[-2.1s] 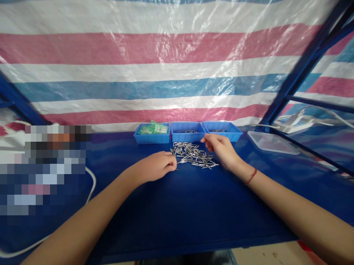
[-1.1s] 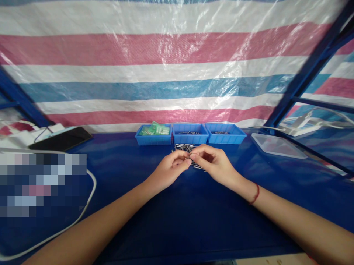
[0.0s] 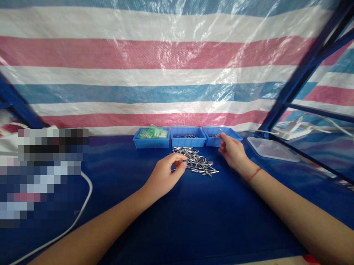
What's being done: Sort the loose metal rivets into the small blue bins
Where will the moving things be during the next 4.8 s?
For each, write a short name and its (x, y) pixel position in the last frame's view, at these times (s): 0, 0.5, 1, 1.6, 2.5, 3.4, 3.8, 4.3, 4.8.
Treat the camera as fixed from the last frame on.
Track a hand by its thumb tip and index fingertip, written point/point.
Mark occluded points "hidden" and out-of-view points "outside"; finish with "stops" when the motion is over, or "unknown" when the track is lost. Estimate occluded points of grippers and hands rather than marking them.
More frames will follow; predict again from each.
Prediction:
silver metal rivet: hidden (184, 168) (184, 164) (188, 161) (188, 159) hidden hidden hidden hidden
silver metal rivet: hidden hidden hidden hidden hidden hidden (193, 174) (187, 159) (187, 159)
left hand: (185, 163)/(188, 161) (181, 167)/(182, 170) (182, 164)/(184, 166) (188, 164)/(189, 164) (184, 161)/(187, 160) (188, 170)/(191, 162) (189, 176)/(191, 175) (185, 162)/(187, 164) (189, 165)/(190, 162)
right hand: (219, 133)/(219, 137) (203, 141)/(201, 151) (189, 165)/(187, 165) (187, 166)/(186, 169) (192, 162)/(190, 163) unknown

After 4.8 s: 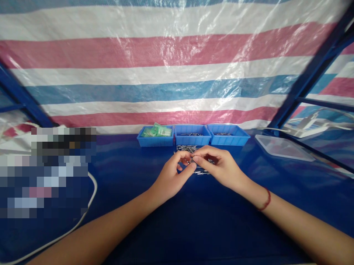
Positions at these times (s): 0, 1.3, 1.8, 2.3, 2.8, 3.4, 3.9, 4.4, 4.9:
silver metal rivet: (192, 157) (224, 134) hidden hidden hidden hidden hidden hidden hidden
silver metal rivet: hidden hidden (191, 162) (191, 158) (190, 157) (193, 154) (228, 126) hidden hidden
silver metal rivet: hidden hidden hidden hidden hidden hidden hidden (201, 166) (192, 157)
left hand: (194, 163)/(194, 160) (190, 171)/(192, 169) (186, 161)/(188, 165) (189, 157)/(189, 156) (187, 156)/(187, 156) (188, 156)/(189, 158) (200, 174)/(207, 173) (197, 167)/(203, 170) (190, 157)/(193, 158)
right hand: (194, 159)/(192, 160) (226, 131)/(222, 136) (196, 160)/(196, 163) (193, 160)/(197, 170) (192, 161)/(191, 166) (197, 157)/(197, 162) (229, 126)/(225, 132) (214, 135)/(211, 140) (194, 158)/(194, 159)

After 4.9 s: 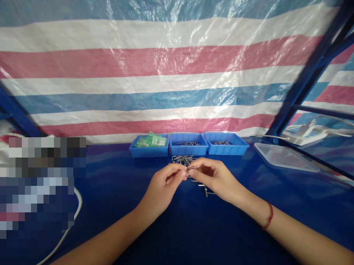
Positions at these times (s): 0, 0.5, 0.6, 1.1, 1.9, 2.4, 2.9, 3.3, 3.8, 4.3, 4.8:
silver metal rivet: (187, 172) (187, 171) (184, 171) (203, 146) hidden hidden hidden hidden hidden hidden hidden
silver metal rivet: hidden hidden hidden hidden hidden (186, 169) (187, 171) (183, 170) (211, 142) hidden hidden
silver metal rivet: hidden hidden hidden hidden hidden (192, 186) (192, 186) (192, 186) (192, 186) (194, 187) (184, 171)
left hand: (185, 172)/(188, 173) (188, 175)/(190, 174) (187, 175)/(187, 172) (192, 184)/(193, 172) (200, 190)/(201, 193) (183, 172)/(188, 167) (189, 175)/(191, 171) (186, 173)/(186, 172) (190, 184)/(193, 175) (190, 185)/(191, 187) (181, 170)/(184, 172)
right hand: (189, 174)/(188, 174) (189, 172)/(190, 173) (190, 172)/(190, 173) (202, 152)/(200, 157) (211, 143)/(206, 150) (193, 170)/(191, 168) (189, 170)/(188, 172) (190, 171)/(188, 173) (207, 148)/(204, 153) (215, 143)/(210, 151) (188, 173)/(188, 170)

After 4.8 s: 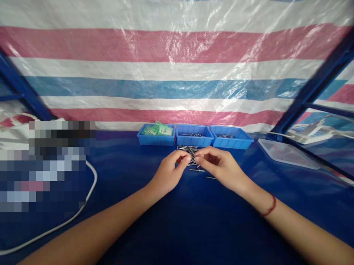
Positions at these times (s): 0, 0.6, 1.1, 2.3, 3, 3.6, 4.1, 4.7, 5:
silver metal rivet: (211, 177) (211, 177) hidden (211, 178) (200, 168) (196, 157) (193, 157) (202, 153) (208, 139)
left hand: (188, 157)/(191, 159) (193, 160)/(193, 159) (194, 162)/(191, 158) (205, 181)/(205, 184) (197, 168)/(195, 171) (194, 160)/(195, 160) (190, 156)/(191, 157) (191, 157)/(192, 160) (191, 162)/(192, 155)
right hand: (195, 159)/(195, 158) (197, 158)/(196, 160) (196, 159)/(193, 164) (215, 139)/(211, 148) (202, 152)/(203, 162) (196, 160)/(194, 167) (195, 161)/(195, 163) (200, 157)/(200, 156) (215, 140)/(214, 143)

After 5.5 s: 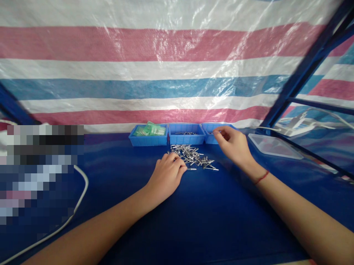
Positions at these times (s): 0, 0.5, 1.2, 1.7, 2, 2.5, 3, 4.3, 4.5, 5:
silver metal rivet: (190, 169) (183, 156) (183, 156) (192, 151) (206, 132) hidden hidden hidden hidden hidden
silver metal rivet: hidden hidden hidden hidden hidden (186, 161) (186, 153) (215, 133) (221, 133) hidden
left hand: (185, 165)/(185, 169) (180, 156)/(182, 159) (181, 155)/(182, 155) (184, 156)/(185, 157) (184, 158)/(186, 152) (184, 161)/(184, 163) (184, 156)/(186, 158) (184, 163)/(186, 163) (185, 167)/(183, 165) (179, 157)/(180, 161)
right hand: (215, 133)/(213, 135) (190, 157)/(188, 160) (185, 160)/(184, 164) (191, 155)/(190, 155) (212, 132)/(211, 135) (213, 134)/(211, 130) (188, 155)/(187, 155) (217, 128)/(217, 135) (222, 126)/(220, 134) (193, 151)/(192, 151)

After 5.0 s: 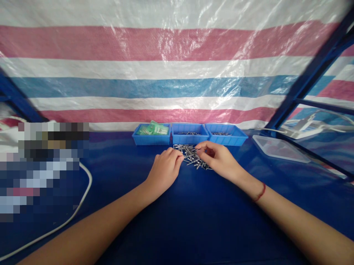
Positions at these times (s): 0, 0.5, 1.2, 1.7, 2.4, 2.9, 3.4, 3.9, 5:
silver metal rivet: (185, 158) (188, 153) (190, 154) (191, 153) (220, 133) hidden hidden hidden hidden
silver metal rivet: hidden hidden hidden hidden hidden (191, 163) (189, 162) (191, 156) (194, 153)
left hand: (182, 157)/(182, 160) (185, 156)/(186, 160) (188, 158)/(189, 158) (187, 158)/(187, 158) (186, 159)/(189, 152) (188, 165)/(189, 166) (187, 161)/(185, 164) (192, 159)/(190, 157) (187, 156)/(188, 155)
right hand: (197, 151)/(195, 151) (192, 155)/(191, 155) (192, 155)/(192, 156) (193, 155)/(193, 156) (223, 130)/(221, 136) (202, 145)/(203, 153) (195, 162)/(190, 163) (192, 158)/(191, 161) (196, 155)/(195, 157)

